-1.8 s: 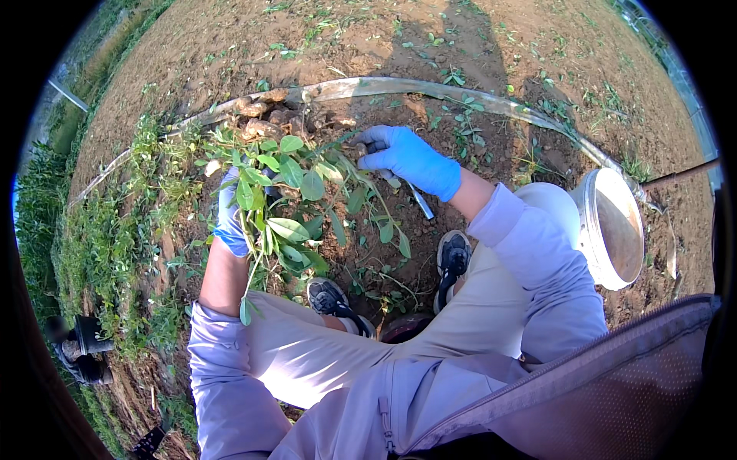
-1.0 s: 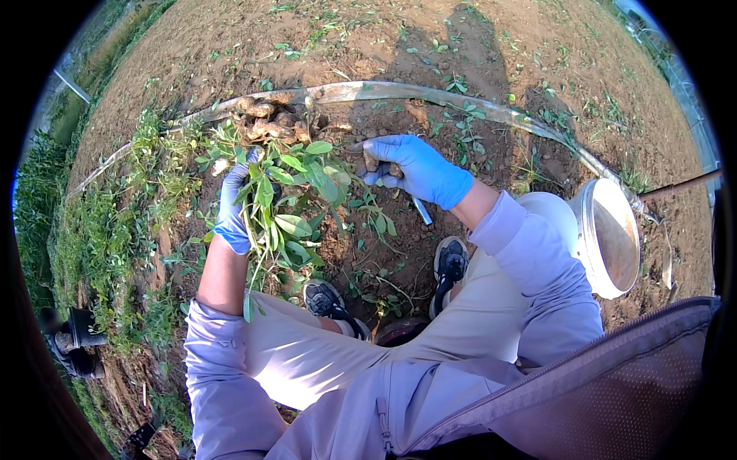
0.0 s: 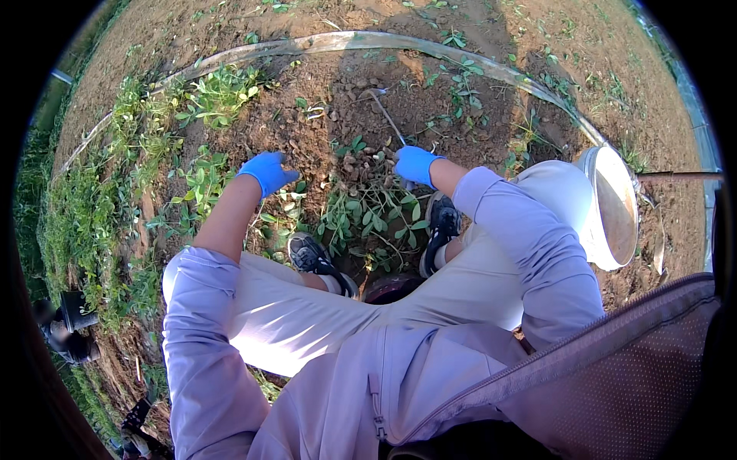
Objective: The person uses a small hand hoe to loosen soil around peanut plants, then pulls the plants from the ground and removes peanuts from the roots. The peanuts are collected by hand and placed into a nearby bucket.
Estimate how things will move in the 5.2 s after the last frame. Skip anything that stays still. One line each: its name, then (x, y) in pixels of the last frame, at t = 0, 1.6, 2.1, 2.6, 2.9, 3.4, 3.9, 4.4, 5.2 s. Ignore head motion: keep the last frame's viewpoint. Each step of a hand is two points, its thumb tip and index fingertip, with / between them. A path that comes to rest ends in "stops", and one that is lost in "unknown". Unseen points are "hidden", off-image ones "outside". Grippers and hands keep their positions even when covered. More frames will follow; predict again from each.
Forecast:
left hand: (294, 174)/(279, 159) (363, 185)/(351, 183) (357, 218)/(347, 217) (352, 217)/(345, 211) (352, 217)/(354, 217) (364, 222)/(363, 217) (371, 213)/(369, 206) (353, 202)/(360, 207) (373, 216)/(369, 210)
right hand: (392, 172)/(397, 178) (377, 229)/(368, 225) (376, 217)/(368, 215) (380, 211)/(370, 210) (368, 215)/(362, 210) (377, 223)/(366, 213) (374, 207)/(372, 207) (367, 209)/(365, 207) (371, 210)/(376, 213)

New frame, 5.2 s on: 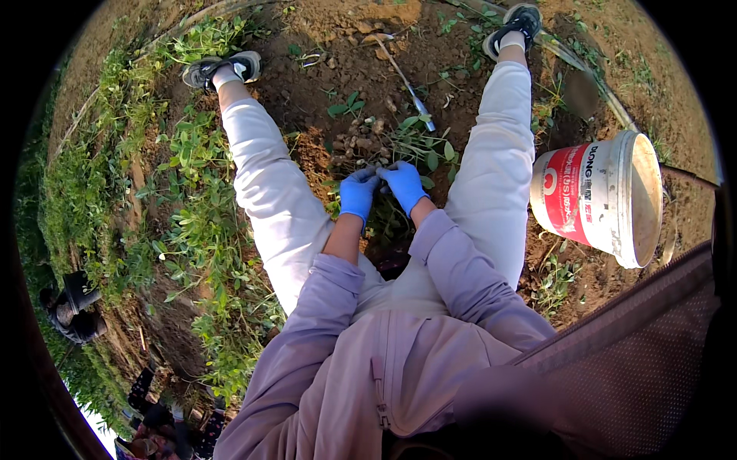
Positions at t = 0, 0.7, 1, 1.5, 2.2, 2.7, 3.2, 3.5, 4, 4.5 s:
handful of peanut pods: hidden (415, 162) hidden hidden hidden hidden (387, 168) hidden hidden hidden
left hand: (380, 175)/(377, 168) (380, 163)/(375, 145) (375, 166)/(369, 152) (367, 164)/(365, 155) (361, 157)/(367, 158) (358, 158)/(360, 160) (378, 169)/(375, 156) (380, 171)/(376, 154) (386, 179)/(378, 161) (381, 173)/(369, 162)
right hand: (379, 169)/(384, 173) (421, 148)/(417, 143) (392, 160)/(384, 148) (379, 158)/(374, 155) (376, 159)/(375, 160) (369, 171)/(366, 168) (390, 151)/(389, 162) (383, 157)/(385, 164) (391, 153)/(391, 167) (417, 142)/(413, 151)

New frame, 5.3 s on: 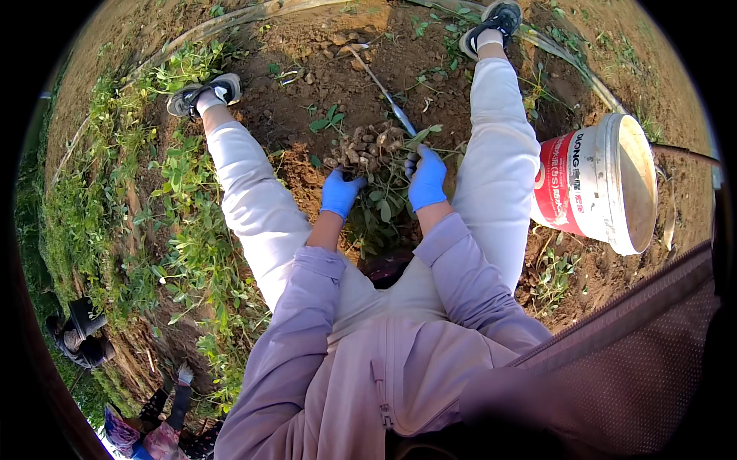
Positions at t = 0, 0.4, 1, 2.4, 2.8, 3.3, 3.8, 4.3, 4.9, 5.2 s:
uprooted leafy peanut plant: (380, 178) (373, 187) (391, 195) stops
handful of peanut pods: (412, 164) (405, 166) (384, 178) hidden (374, 180) (379, 176) (372, 175) (390, 172) (411, 169) (411, 166)
left hand: (363, 180)/(350, 171) (346, 185)/(333, 181) (358, 167)/(357, 163) (359, 173)/(355, 164) (358, 173)/(356, 163) (361, 170)/(360, 166) (356, 163)/(364, 158) (371, 169)/(369, 162) (391, 168)/(381, 152) (394, 167)/(382, 147)
right hand: (420, 145)/(415, 146) (411, 149)/(404, 150) (384, 165)/(378, 166) (373, 167)/(372, 162) (372, 164)/(372, 172) (381, 160)/(377, 164) (371, 154)/(367, 166) (375, 159)/(373, 168) (418, 149)/(416, 149) (418, 148)/(415, 147)

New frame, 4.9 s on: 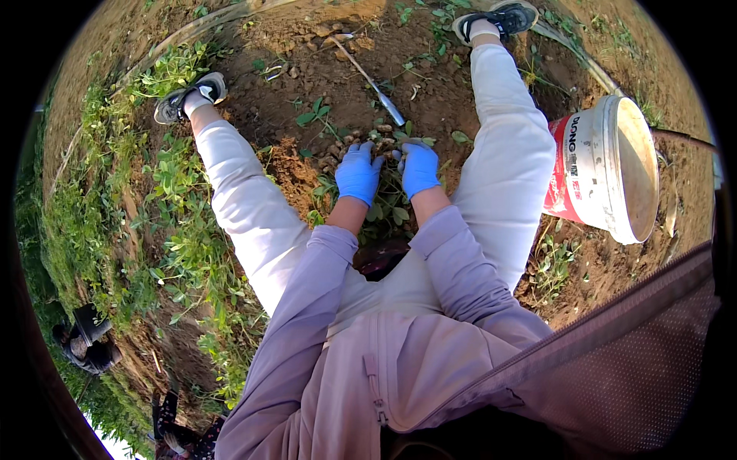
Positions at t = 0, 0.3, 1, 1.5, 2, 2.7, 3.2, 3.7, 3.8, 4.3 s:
handful of peanut pods: (400, 159) (399, 156) (385, 165) (383, 169) stops
left hand: (379, 159)/(368, 144) (383, 157)/(370, 138) (376, 165)/(374, 161) stops
right hand: (405, 139)/(404, 139) (405, 138)/(403, 137) (383, 147)/(380, 150) (376, 157)/(379, 161) (378, 157)/(379, 160) (375, 156)/(374, 160) (375, 155)/(375, 160) (382, 151)/(380, 156) (380, 150)/(378, 157) (379, 151)/(378, 148)

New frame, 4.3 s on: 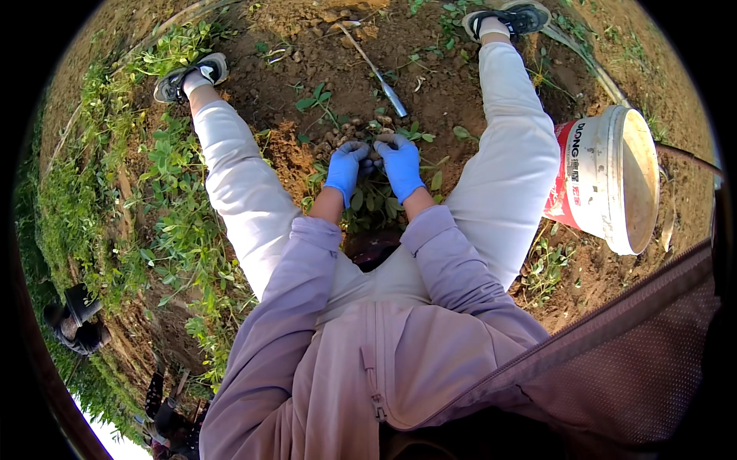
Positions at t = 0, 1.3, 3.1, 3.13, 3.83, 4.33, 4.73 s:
uprooted leafy peanut plant: (371, 182) (371, 182) (371, 182) (371, 182) (371, 182) (367, 171) (372, 167)
handful of peanut pods: (379, 161) (409, 145) (377, 159) (377, 159) (380, 159) (392, 150) (444, 121)
left hand: (367, 149)/(369, 146) (381, 151)/(373, 141) (363, 146)/(366, 138) (363, 146)/(365, 139) (357, 145)/(359, 138) (347, 145)/(349, 145) (397, 177)/(393, 164)
right hand: (377, 140)/(377, 138) (415, 127)/(417, 123) (374, 140)/(371, 141) (374, 140)/(371, 141) (378, 141)/(375, 142) (396, 129)/(391, 132) (459, 104)/(445, 102)

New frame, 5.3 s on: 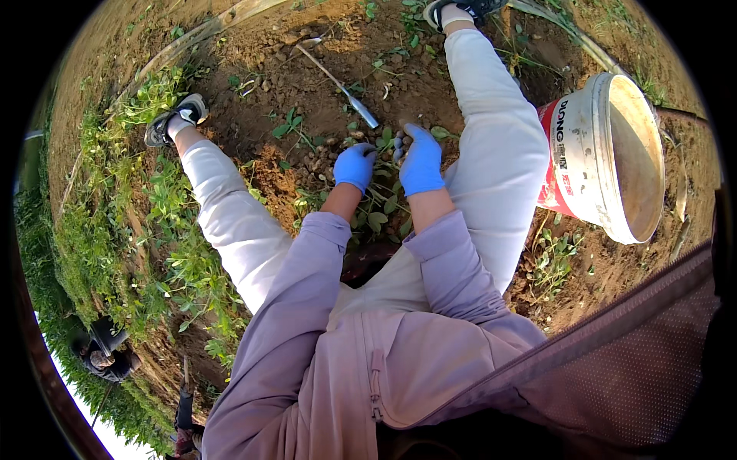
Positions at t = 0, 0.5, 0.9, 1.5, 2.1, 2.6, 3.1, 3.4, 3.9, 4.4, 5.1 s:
handful of peanut pods: (403, 144) (363, 168) (409, 149) (533, 108) hidden hidden hidden hidden hidden hidden hidden
small handful of peanut pods: hidden hidden hidden hidden hidden hidden (395, 151) (405, 149) (375, 159) (366, 160) (374, 169)
left hand: (374, 155)/(370, 148) (347, 164)/(347, 155) (352, 172)/(350, 167) (354, 176)/(353, 167) (395, 175)/(391, 168) (362, 167)/(365, 157) (364, 168)/(366, 160) (374, 177)/(374, 174) (368, 168)/(372, 163) (364, 165)/(361, 158) (373, 166)/(381, 171)
right hand: (409, 125)/(402, 122) (360, 149)/(356, 149) (352, 163)/(359, 163) (551, 85)/(542, 77) (535, 100)/(534, 85) (388, 150)/(382, 149) (401, 138)/(397, 133) (412, 136)/(408, 130) (381, 143)/(375, 144) (368, 155)/(368, 159) (371, 157)/(373, 153)

